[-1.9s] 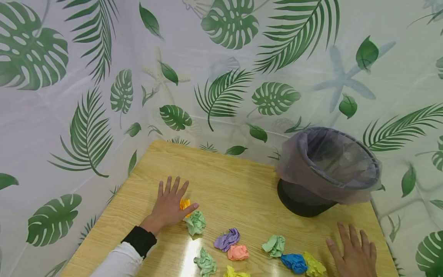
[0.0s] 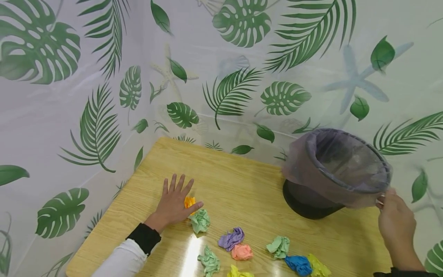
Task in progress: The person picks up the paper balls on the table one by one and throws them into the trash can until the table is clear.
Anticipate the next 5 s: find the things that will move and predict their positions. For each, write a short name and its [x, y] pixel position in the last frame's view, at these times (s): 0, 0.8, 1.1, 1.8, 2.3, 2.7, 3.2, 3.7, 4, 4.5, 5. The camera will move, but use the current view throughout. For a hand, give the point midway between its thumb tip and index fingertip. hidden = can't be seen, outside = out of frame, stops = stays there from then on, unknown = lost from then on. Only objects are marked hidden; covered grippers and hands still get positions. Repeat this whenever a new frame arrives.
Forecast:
black trash can with purple liner: [333, 173] [321, 171] [306, 167] [280, 160] [267, 157] stops
right hand: [380, 186] [362, 178] [345, 174] [317, 160] [303, 156] [310, 156] [318, 178] [319, 205] [316, 227] [314, 258] [312, 255]

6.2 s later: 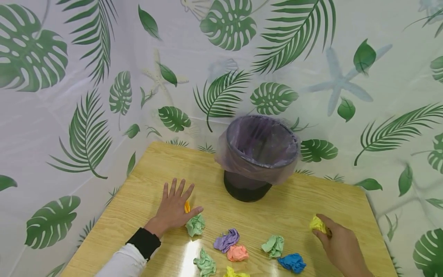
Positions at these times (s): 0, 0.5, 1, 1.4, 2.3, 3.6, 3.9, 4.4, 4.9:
yellow paper ball: [318, 225] [311, 181] [298, 152] [283, 145] [249, 184] stops
right hand: [313, 216] [307, 176] [296, 150] [283, 142] [275, 144] [302, 179] [305, 194] [308, 214] [309, 216]

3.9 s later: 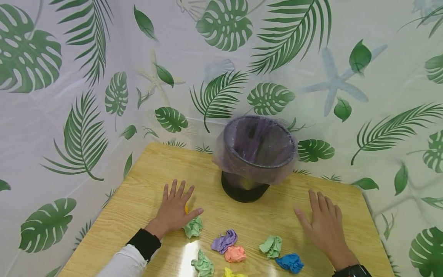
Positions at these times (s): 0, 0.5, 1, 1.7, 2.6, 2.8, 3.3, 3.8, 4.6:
orange paper ball: [186, 209] [186, 209] [184, 206] [187, 205] [206, 175] [211, 166] [228, 150] [248, 141] [241, 182]
left hand: [206, 193] [206, 192] [196, 196] [199, 199] [218, 169] [224, 162] [240, 146] [257, 138] [266, 145]
right hand: [302, 194] [305, 214] [306, 216] [305, 218] [305, 220] [305, 221] [306, 219] stops

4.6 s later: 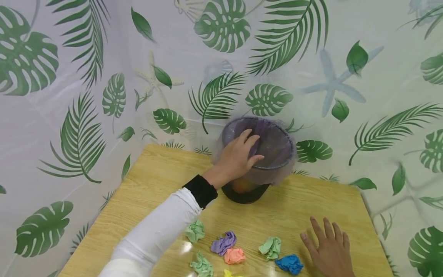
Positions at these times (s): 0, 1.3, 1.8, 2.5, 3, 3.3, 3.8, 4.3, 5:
blue paper ball: [290, 264] [290, 264] [290, 264] [290, 264] [290, 264] [290, 263] [298, 251] [299, 224] [302, 172]
left hand: [264, 146] [222, 170] [208, 180] [202, 185] [203, 186] stops
right hand: [306, 219] [305, 222] [303, 226] [293, 236] [286, 252] [288, 253] [295, 241] [298, 216] [301, 170]

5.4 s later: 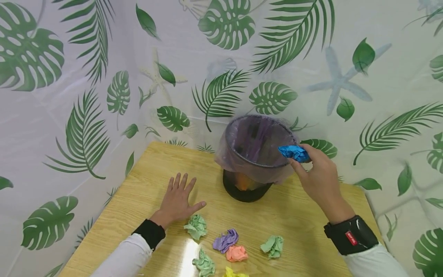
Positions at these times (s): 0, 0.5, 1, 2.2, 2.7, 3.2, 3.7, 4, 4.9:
blue paper ball: [295, 153] [278, 148] [251, 186] stops
right hand: [295, 153] [281, 147] [277, 144] [305, 175] [308, 197] [307, 208] [306, 211] stops

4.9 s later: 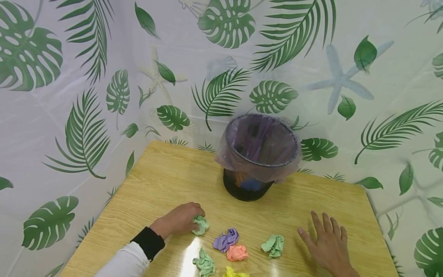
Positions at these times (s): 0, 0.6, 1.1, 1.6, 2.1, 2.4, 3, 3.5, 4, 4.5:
light green paper ball: [200, 225] [218, 202] [240, 176] [250, 155] [258, 145] [260, 145] hidden hidden hidden hidden
left hand: [211, 216] [229, 195] [247, 171] [256, 151] [261, 143] [265, 143] [266, 147] [252, 151] [233, 158] [217, 174]

